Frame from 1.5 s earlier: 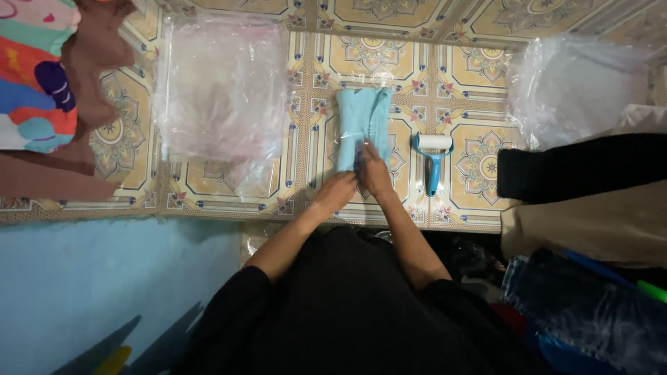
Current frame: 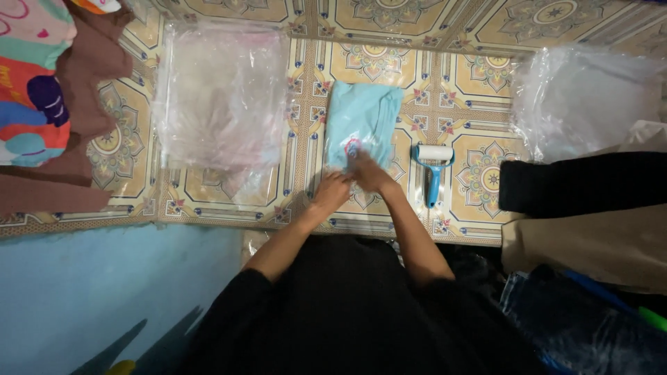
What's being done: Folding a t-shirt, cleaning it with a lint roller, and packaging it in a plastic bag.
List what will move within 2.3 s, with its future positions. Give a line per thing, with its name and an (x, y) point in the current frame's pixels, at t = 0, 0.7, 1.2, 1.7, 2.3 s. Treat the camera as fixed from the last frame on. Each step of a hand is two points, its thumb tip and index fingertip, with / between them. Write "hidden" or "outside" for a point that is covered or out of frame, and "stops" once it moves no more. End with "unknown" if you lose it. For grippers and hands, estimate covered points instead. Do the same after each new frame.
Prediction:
light blue t-shirt in clear plastic bag: (364, 129) (360, 144) (354, 151) (429, 182) (485, 310)
left hand: (349, 190)/(350, 183) (343, 171)/(348, 151) (349, 150)/(338, 154) (414, 166)/(412, 139) (489, 287)/(506, 274)
right hand: (349, 174)/(343, 161) (357, 182)/(359, 163) (354, 154)/(378, 135) (440, 189)/(468, 183) (486, 322)/(509, 337)

